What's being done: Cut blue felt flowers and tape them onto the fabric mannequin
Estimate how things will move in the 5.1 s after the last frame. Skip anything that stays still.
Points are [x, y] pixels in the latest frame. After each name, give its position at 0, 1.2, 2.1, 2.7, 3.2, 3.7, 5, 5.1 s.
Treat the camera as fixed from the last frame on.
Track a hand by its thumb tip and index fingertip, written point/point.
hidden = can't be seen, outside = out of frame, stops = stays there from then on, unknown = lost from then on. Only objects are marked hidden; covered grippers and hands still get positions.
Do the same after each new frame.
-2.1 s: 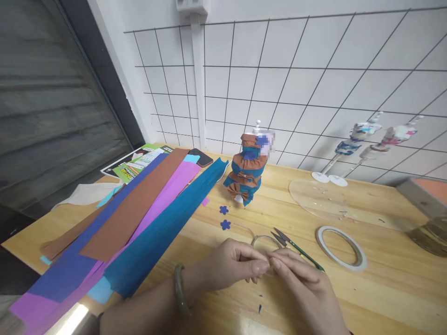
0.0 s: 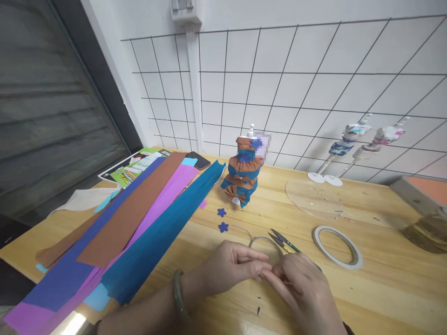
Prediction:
left hand: [267, 268]/[272, 262] [259, 249]/[262, 241] [253, 241]/[251, 222] [256, 253]/[256, 228] [234, 181]/[228, 166] [248, 145]/[229, 127] [248, 143]/[236, 127] [248, 143]/[236, 127]
right hand: [267, 270]/[278, 283] [268, 268]/[276, 278] [265, 273]/[270, 275] [272, 265]/[270, 272] [276, 260]/[271, 263] [285, 237]/[277, 221] [257, 167]/[257, 144] [258, 167]/[257, 144]

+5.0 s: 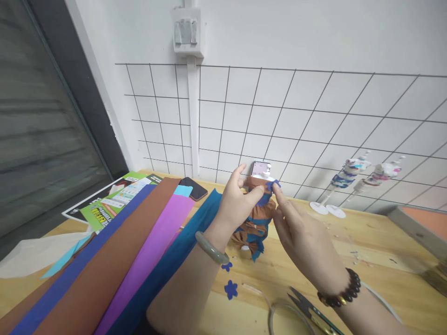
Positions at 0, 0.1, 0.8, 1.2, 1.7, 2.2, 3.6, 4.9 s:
left hand: [264, 185]/[245, 163] [265, 186]/[246, 163] [266, 186]/[250, 162] [271, 188]/[255, 161] [272, 188]/[256, 162] [272, 189]/[257, 163] [272, 189]/[255, 162] [235, 186]/[233, 214]
right hand: [276, 214]/[273, 186] [277, 213]/[274, 186] [281, 212]/[275, 186] [280, 214]/[273, 187] [281, 211]/[279, 186] [278, 190]/[277, 177] [285, 192]/[276, 180] outside

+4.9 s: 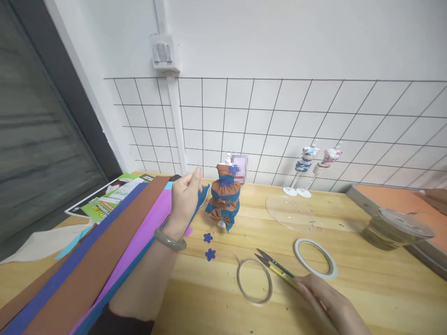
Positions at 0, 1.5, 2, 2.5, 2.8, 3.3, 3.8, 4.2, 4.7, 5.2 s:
thin tape roll: [254, 280] [258, 261] [260, 260] [264, 258] [266, 256] [252, 267] [256, 269] [253, 266] [251, 265] [256, 267]
left hand: [199, 170]/[200, 191] [220, 252]/[226, 270] [224, 265]/[230, 274] [228, 274]/[229, 283] [232, 293]/[236, 305] [235, 314]/[244, 315] [236, 323]/[245, 270] [236, 321]/[244, 266] [237, 318]/[243, 263] [241, 321]/[246, 272]
right hand: [300, 290]/[302, 302] [259, 297]/[251, 289] [257, 286]/[253, 287] [260, 282]/[256, 284] [261, 281]/[258, 280] [251, 291]/[247, 294] [247, 293]/[246, 293] [251, 289]/[247, 287] [254, 286]/[255, 288] [239, 296]/[239, 316]

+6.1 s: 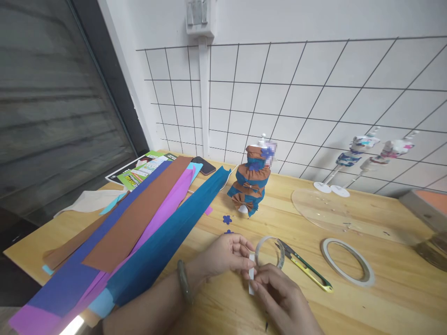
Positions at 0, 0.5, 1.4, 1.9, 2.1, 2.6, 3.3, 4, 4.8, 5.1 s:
thin tape roll: [270, 254] [266, 254] [266, 254] [266, 253] [266, 253] [265, 253] [266, 255] [265, 253] [288, 243] [288, 243]
yellow-green thread snips: [305, 265] [292, 254] [282, 253] [281, 262] [280, 265] [276, 260] [268, 260] [265, 259] [292, 258] [272, 282]
left hand: [258, 266]/[254, 253] [255, 259]/[250, 247] [256, 256]/[251, 251] [256, 251]/[251, 251] [257, 251]/[251, 249] [257, 258]/[255, 248] [256, 266]/[259, 251] [258, 268]/[257, 244] [252, 256]/[251, 228] [248, 252]/[249, 234]
right hand: [254, 281]/[253, 294] [294, 262]/[290, 254] [291, 263]/[282, 248] [278, 269]/[273, 256] [274, 271]/[271, 258] [275, 263]/[272, 260] [265, 258]/[266, 268] [263, 259]/[264, 267] [293, 263]/[290, 254] [269, 288]/[266, 276]

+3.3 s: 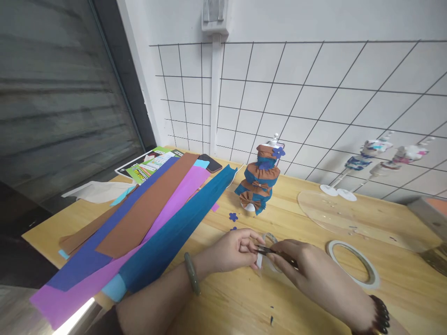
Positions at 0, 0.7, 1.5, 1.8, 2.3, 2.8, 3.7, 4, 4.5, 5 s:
thin tape roll: [272, 252] [271, 251] [295, 242] stops
yellow-green thread snips: [278, 256] [275, 254] [298, 256] [280, 277] [270, 276] stops
left hand: [265, 261]/[266, 248] [267, 263]/[265, 241] [260, 251]/[259, 225] [257, 247]/[258, 231] [259, 253]/[262, 237] [257, 247]/[258, 228] [253, 243]/[257, 252] [253, 245]/[256, 251] [258, 238]/[259, 244] [255, 231]/[254, 240]
right hand: [273, 255]/[273, 264] [272, 256]/[272, 263] [299, 262]/[296, 253] [275, 284]/[272, 272] [266, 246]/[262, 242] [259, 248]/[259, 256] [257, 252]/[255, 259] [256, 252]/[252, 254] [260, 254]/[252, 235] [260, 256]/[250, 233]

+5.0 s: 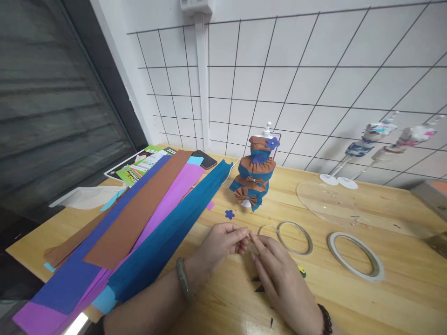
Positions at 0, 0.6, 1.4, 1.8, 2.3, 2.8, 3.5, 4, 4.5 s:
left hand: [250, 230]/[250, 240] [254, 241]/[254, 247] [252, 237]/[262, 261] [261, 249]/[262, 282] [258, 246]/[263, 279] [246, 226]/[266, 256] [246, 228]/[261, 263] [247, 226]/[253, 264] [248, 228]/[262, 253]
right hand: [257, 257]/[245, 233] [259, 254]/[249, 235] [256, 258]/[247, 249] [253, 261]/[251, 264] [254, 261]/[249, 255] [252, 264]/[254, 239] [261, 256]/[257, 254] [267, 258]/[255, 246] [278, 187]/[272, 189]

